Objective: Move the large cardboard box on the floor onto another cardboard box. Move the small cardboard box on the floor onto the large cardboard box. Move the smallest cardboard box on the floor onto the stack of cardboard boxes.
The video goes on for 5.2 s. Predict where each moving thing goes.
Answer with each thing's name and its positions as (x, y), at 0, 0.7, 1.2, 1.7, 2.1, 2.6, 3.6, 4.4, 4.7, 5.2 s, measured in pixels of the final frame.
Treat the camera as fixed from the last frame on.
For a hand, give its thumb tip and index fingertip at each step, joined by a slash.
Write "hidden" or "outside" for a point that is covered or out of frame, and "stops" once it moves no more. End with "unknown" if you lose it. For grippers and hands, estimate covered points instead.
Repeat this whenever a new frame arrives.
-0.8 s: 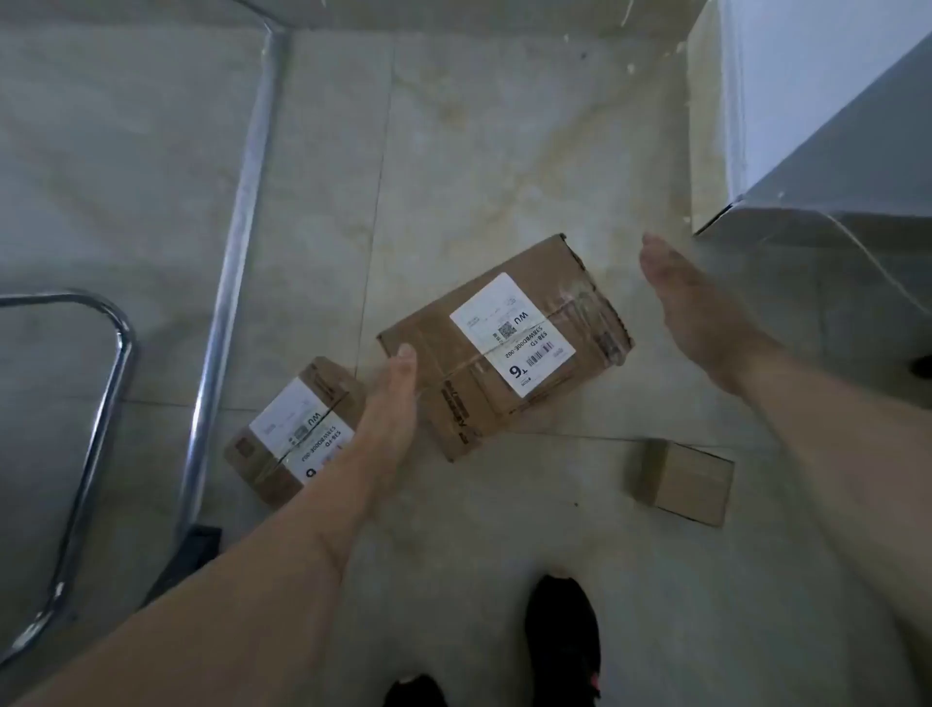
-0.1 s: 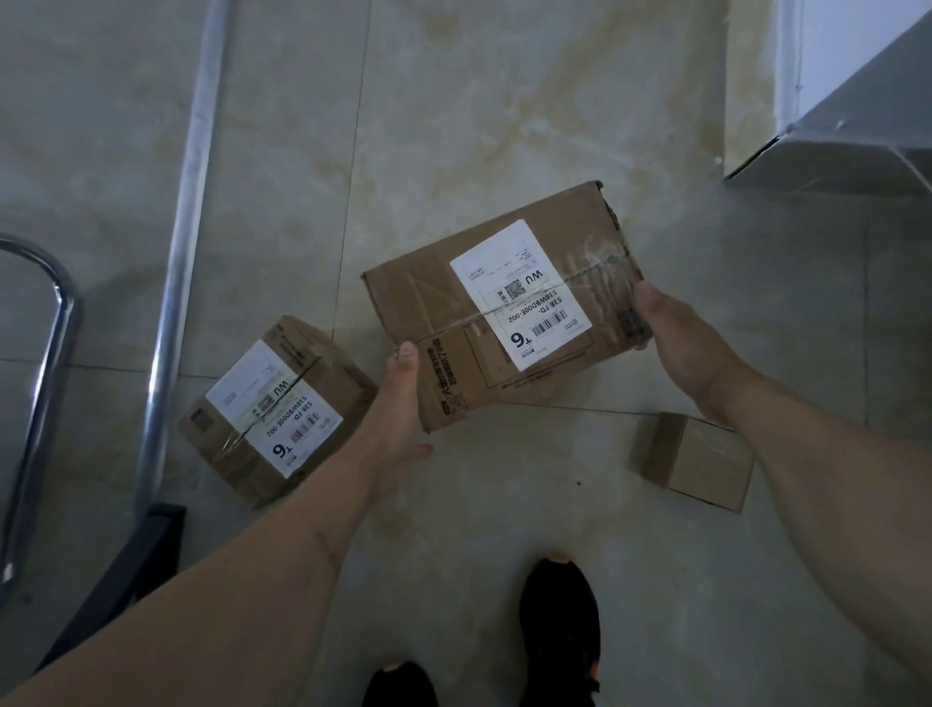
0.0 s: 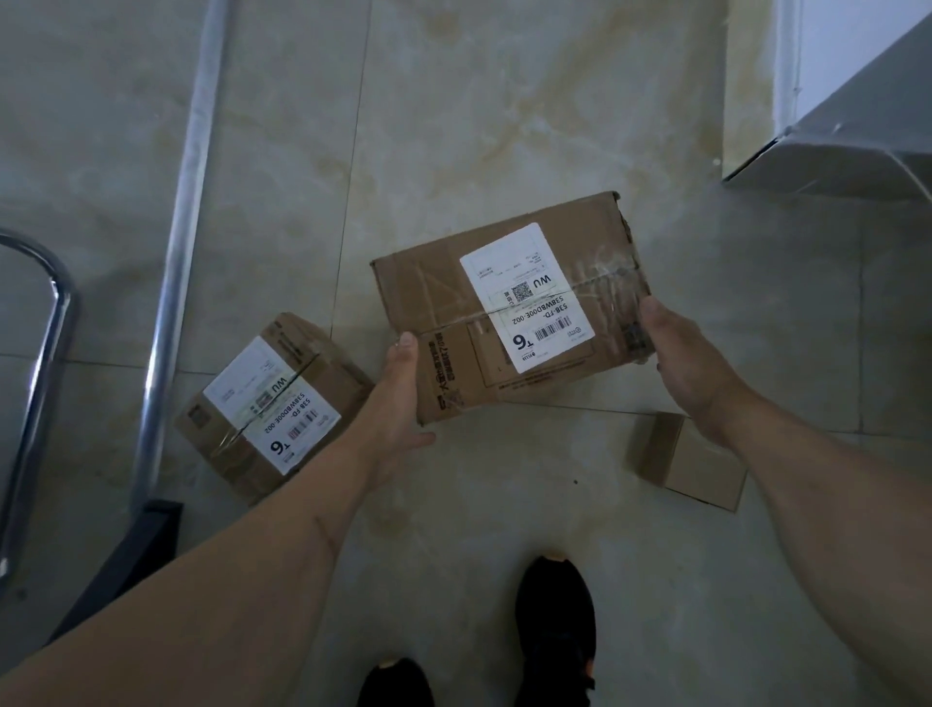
large cardboard box with shipping label: (513, 305) (546, 313) (533, 353) stops
medium cardboard box with shipping label: (274, 407) (274, 407) (274, 407) (250, 417) (216, 393) (351, 269) (531, 291) stops
smallest plain cardboard box: (696, 465) (696, 465) (696, 465) (696, 465) (696, 465) (696, 465) (696, 465) (696, 465) (715, 465) (819, 463)
left hand: (409, 325)/(422, 334) (412, 293)/(441, 311) (155, 389)/(203, 402) (148, 453)/(228, 429) (74, 425)/(168, 397) (175, 255)/(285, 263) (421, 243)/(453, 262) (704, 424)/(713, 441) (690, 423)/(719, 453) (802, 400)/(814, 435)
right hand: (643, 296)/(603, 326) (642, 344)/(613, 383) (336, 305)/(379, 272) (228, 358)/(276, 373) (191, 304)/(296, 322) (422, 158)/(451, 206) (713, 219)/(642, 249) (817, 439)/(773, 451) (801, 452)/(744, 458) outside/(832, 441)

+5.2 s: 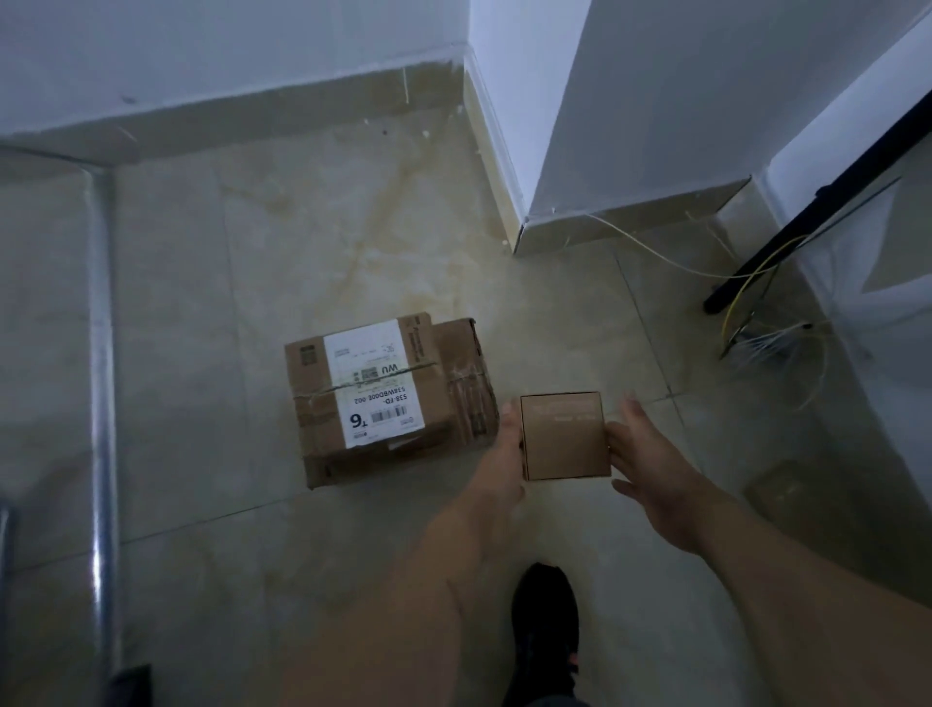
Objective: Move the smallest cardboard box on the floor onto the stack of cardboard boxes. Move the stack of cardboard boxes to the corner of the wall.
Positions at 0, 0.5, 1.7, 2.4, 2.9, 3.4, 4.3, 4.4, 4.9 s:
large cardboard box with shipping label: (437, 408) (437, 408) (437, 408) (437, 408) (408, 420) (382, 323) (359, 80) (367, 87) (380, 105)
medium cardboard box with shipping label: (370, 386) (370, 386) (370, 386) (370, 386) (379, 389) (341, 266) (336, 20) (346, 33) (367, 75)
smallest plain cardboard box: (564, 436) (422, 383) (350, 374) (350, 374) (367, 382) (326, 241) outside (342, 13) (366, 65)
left hand: (512, 405)/(549, 420) (311, 353)/(386, 374) (194, 354)/(265, 361) (252, 388)/(272, 410) (296, 392)/(334, 401) (220, 241)/(295, 280) outside/(292, 32) outside/(306, 44) (288, 41)/(336, 92)
right hand: (626, 391)/(579, 418) (468, 319)/(415, 357) (430, 291)/(398, 323) (458, 341)/(486, 364) (461, 346)/(462, 372) (447, 216)/(437, 272) (436, 13)/(410, 66) (433, 21)/(420, 78) (430, 42)/(436, 113)

